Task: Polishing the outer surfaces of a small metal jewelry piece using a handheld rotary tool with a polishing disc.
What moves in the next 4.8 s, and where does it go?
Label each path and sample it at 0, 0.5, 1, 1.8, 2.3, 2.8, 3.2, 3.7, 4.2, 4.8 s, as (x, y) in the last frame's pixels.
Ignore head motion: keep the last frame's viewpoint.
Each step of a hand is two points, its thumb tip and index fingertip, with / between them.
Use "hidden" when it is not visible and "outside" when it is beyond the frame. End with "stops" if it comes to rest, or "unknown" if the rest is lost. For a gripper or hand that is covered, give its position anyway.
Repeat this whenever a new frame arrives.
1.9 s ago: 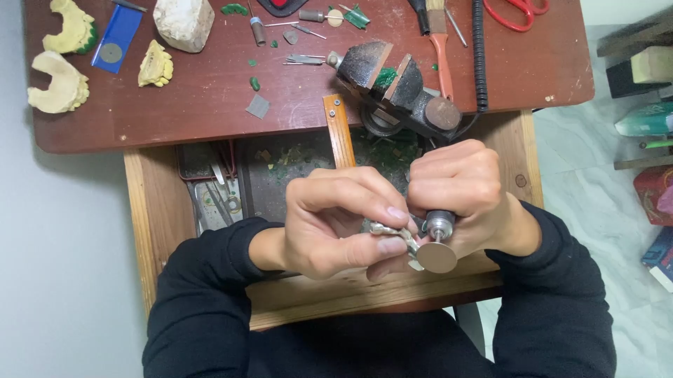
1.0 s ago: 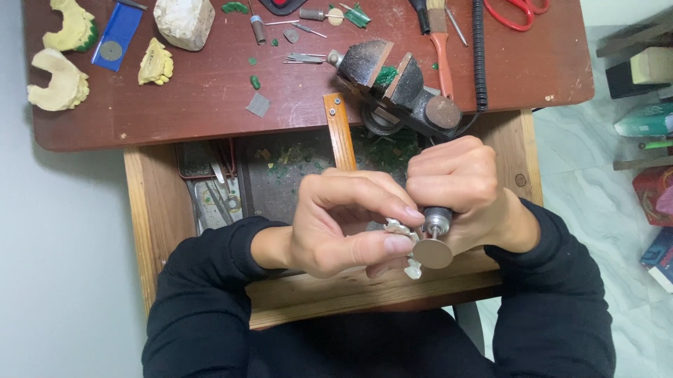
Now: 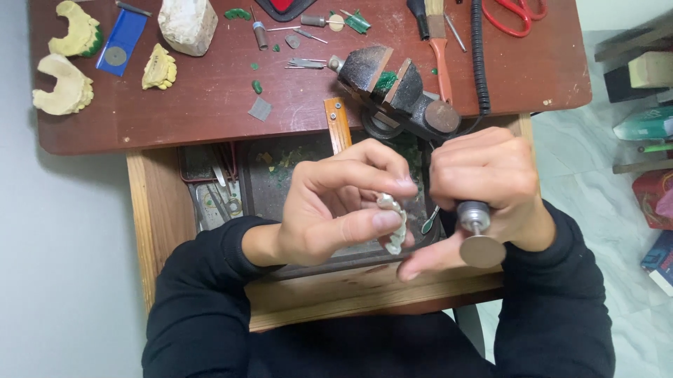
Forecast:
small silver dental grill: (399, 224) (409, 207) (410, 191) (414, 214) (413, 212) (413, 213) (410, 219) (406, 226) (406, 227) (408, 217)
rotary tool with polishing disc: (473, 213) (515, 232) (532, 230) (443, 208) (442, 205) (473, 204) (451, 211) stops
left hand: (393, 223)/(404, 194) (399, 211)/(403, 194) (393, 230)/(389, 197) (403, 261)/(389, 231) (408, 253)/(396, 226) (404, 238)/(391, 216) (403, 239)/(396, 217) (402, 238)/(399, 222) (405, 238)/(401, 225) (401, 239)/(396, 229)
right hand: (397, 279)/(465, 210) (407, 210)/(425, 181) (420, 188)/(447, 178) (398, 194)/(431, 201) (401, 191)/(435, 198) (403, 200)/(468, 199) (392, 208)/(458, 208) (405, 200)/(456, 204) (419, 193)/(470, 204) (414, 198)/(456, 204)

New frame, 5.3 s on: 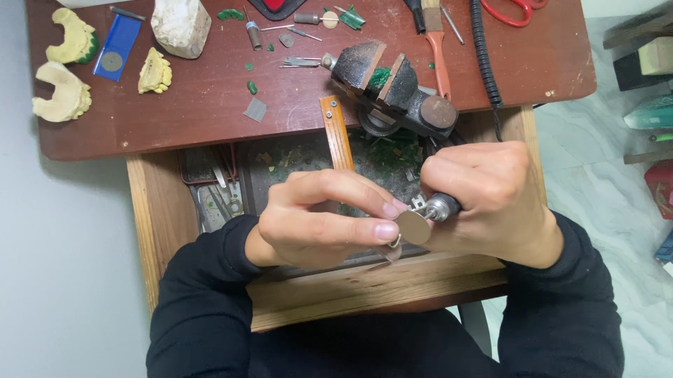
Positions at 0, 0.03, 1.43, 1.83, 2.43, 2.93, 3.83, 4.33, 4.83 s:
small silver dental grill: (402, 215) (402, 215) (399, 228) (401, 211) (401, 210) (394, 191) (399, 220) (400, 226) (401, 219)
rotary tool with polishing disc: (443, 207) (443, 207) (443, 204) (455, 200) (497, 235) (489, 208) (443, 198) (441, 201) (444, 204)
left hand: (395, 237)/(389, 228) (397, 237)/(389, 228) (391, 235)/(393, 221) (382, 225)/(386, 224) (375, 213)/(379, 210) (395, 206)/(365, 167) (393, 229)/(391, 209) (392, 229)/(389, 216) (391, 230)/(385, 216)
right hand: (407, 198)/(450, 204) (406, 198)/(451, 204) (409, 195)/(455, 200) (399, 198)/(462, 196) (393, 211)/(404, 179) (383, 256)/(433, 170) (380, 218)/(446, 193) (388, 203)/(445, 199) (396, 198)/(444, 199)

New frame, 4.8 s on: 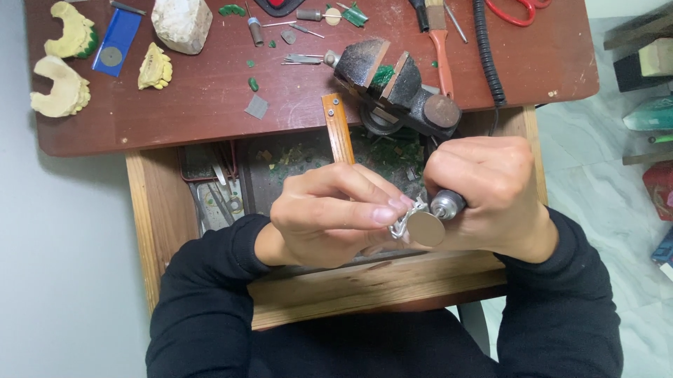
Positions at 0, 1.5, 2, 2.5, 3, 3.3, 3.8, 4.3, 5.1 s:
small silver dental grill: (405, 218) (402, 226) (403, 232) (406, 218) (405, 227) stops
left hand: (394, 229)/(389, 216) (393, 231)/(393, 217) (397, 238)/(394, 222) (395, 229)/(387, 222) (385, 244)/(393, 239) (387, 250)/(392, 245) (393, 251)/(393, 248) (385, 246)/(392, 241) (397, 249)/(393, 248)
right hand: (399, 197)/(448, 198) (402, 193)/(449, 200) (397, 200)/(445, 201) (384, 227)/(451, 197) (390, 225)/(441, 205) (400, 201)/(444, 207) (398, 208)/(445, 206) (405, 193)/(449, 205) (407, 192)/(452, 206)

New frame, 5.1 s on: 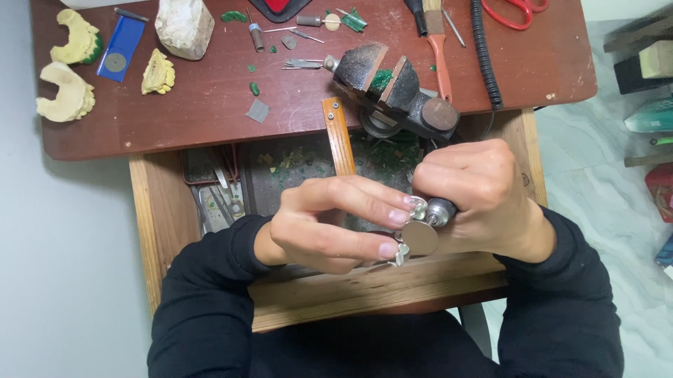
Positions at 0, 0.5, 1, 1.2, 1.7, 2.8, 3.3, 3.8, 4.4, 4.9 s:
small silver dental grill: (404, 229) (404, 230) (403, 230) (404, 232) (404, 233) (402, 231) (406, 235) (407, 235) (407, 238) (407, 247)
rotary tool with polishing disc: (440, 211) (441, 210) (439, 217) (439, 212) (442, 215) (445, 216) (442, 219) (443, 218) (450, 217) (442, 226)
left hand: (395, 249)/(391, 249) (392, 248)/(392, 247) (382, 251)/(389, 249) (389, 248)/(392, 251) (390, 251)/(391, 253) (385, 248)/(389, 252) (391, 250)/(394, 257) (397, 249)/(394, 255) (394, 248)/(392, 260) (399, 261)/(394, 271)
right hand: (405, 194)/(450, 208) (415, 190)/(451, 204) (400, 200)/(446, 209) (410, 192)/(452, 206) (413, 196)/(454, 208) (415, 201)/(447, 210) (407, 205)/(457, 212) (407, 205)/(460, 209) (409, 212)/(457, 210) (405, 229)/(453, 215)

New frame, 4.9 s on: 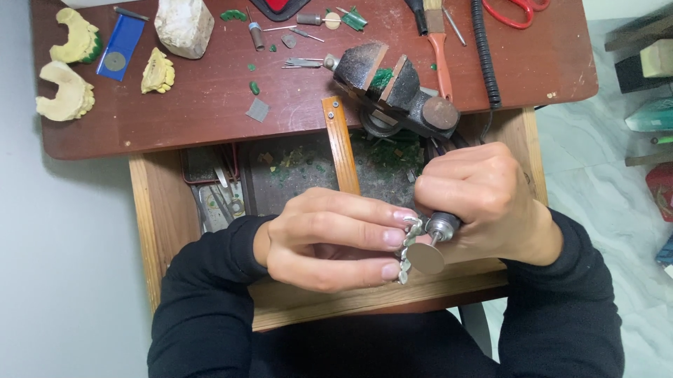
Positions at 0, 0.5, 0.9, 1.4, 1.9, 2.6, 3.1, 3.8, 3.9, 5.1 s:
small silver dental grill: (407, 247) (411, 251) (395, 240) (397, 203) (395, 204) (389, 222) stops
rotary tool with polishing disc: (442, 226) (446, 224) (480, 218) (492, 241) (478, 237) (433, 206) stops
left hand: (399, 261)/(394, 271) (400, 264)/(397, 273) (390, 248)/(386, 259) (396, 215)/(397, 222) (383, 206)/(377, 206) (390, 234)/(375, 227) (384, 233)/(377, 236) (387, 235)/(378, 236) (383, 231)/(376, 231) (387, 235)/(379, 237)
right hand: (405, 229)/(453, 215) (402, 216)/(458, 215) (396, 246)/(469, 215) (393, 225)/(403, 202) (392, 211)/(400, 200) (380, 213)/(429, 199) (376, 215)/(434, 199) (379, 221)/(435, 196) (378, 210)/(437, 201) (387, 196)/(440, 200)

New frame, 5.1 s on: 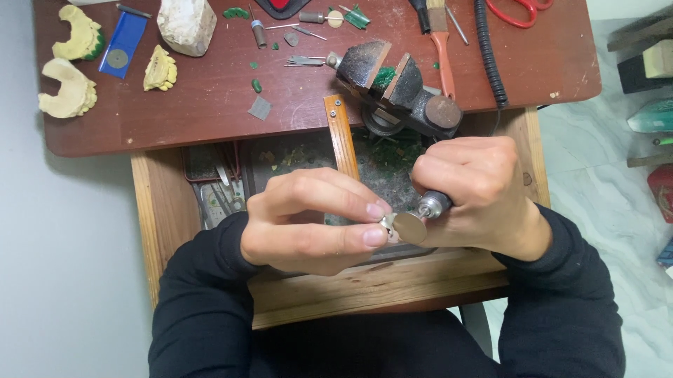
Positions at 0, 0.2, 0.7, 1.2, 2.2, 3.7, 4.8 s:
left hand: (390, 234)/(382, 236) (387, 233)/(378, 231) (385, 234)/(378, 234) (392, 227)/(377, 223) (395, 230)/(377, 223) (388, 233)/(382, 222) (388, 245)/(373, 242)
right hand: (390, 196)/(443, 200) (383, 207)/(447, 198) (392, 211)/(455, 198) (395, 192)/(455, 199) (381, 219)/(443, 202) (390, 206)/(444, 205) (395, 227)/(445, 202)

